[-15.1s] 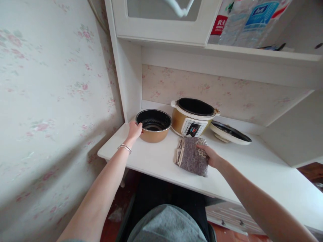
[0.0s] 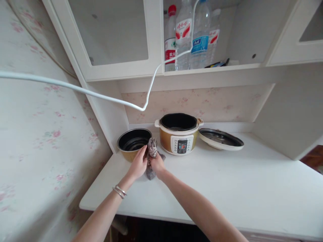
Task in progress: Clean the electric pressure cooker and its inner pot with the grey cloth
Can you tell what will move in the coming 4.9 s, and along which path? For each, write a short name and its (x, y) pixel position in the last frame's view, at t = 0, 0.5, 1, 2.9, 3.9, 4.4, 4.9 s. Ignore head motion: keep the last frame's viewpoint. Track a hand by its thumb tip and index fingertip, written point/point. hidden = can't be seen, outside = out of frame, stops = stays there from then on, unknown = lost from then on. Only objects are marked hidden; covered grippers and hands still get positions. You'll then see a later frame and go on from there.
grey patterned cloth: (153, 157) (161, 154) hidden hidden (186, 119) (180, 125) (188, 118)
left hand: (147, 157)/(148, 145) (159, 150)/(156, 144) unknown

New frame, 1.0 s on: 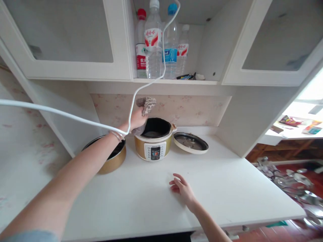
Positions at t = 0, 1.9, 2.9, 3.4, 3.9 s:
grey patterned cloth: hidden hidden (161, 125) (153, 132) (162, 125)

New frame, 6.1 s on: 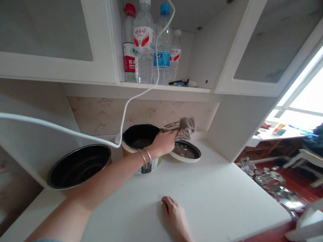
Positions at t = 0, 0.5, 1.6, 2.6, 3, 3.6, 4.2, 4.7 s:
grey patterned cloth: (182, 129) (189, 206) (166, 198) stops
gold inner pot with black lining: (81, 169) (81, 169) (74, 175) (113, 119) (140, 125) (142, 134) (143, 137) (144, 137)
left hand: (176, 139)/(178, 134) (186, 216)/(191, 211) (78, 233)/(83, 239) (89, 236)/(91, 241) (94, 232)/(96, 238) (95, 232)/(95, 239) (96, 230)/(96, 235) (98, 228)/(100, 231)

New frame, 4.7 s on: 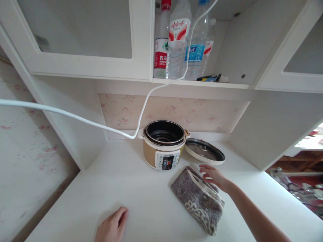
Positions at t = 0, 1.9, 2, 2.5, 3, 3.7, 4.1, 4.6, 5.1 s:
white and brown cooker lid: (204, 151) (218, 151) (216, 149) (179, 132) (164, 133) (163, 133) (165, 132) stops
left hand: (125, 213)/(127, 216) (125, 210)/(126, 214) (125, 199)/(126, 205) (140, 137)/(140, 131) (140, 137)/(141, 132) (140, 136)/(141, 132) (140, 136)/(142, 133) (141, 140)/(142, 136) (190, 214)/(203, 199)
right hand: (202, 169)/(201, 167) (226, 140)/(228, 143) (222, 135)/(225, 138) (172, 115)/(178, 114) (158, 118)/(163, 117) (157, 120)/(161, 119) (156, 122)/(160, 120) (181, 136)/(175, 130) (219, 186)/(218, 180)

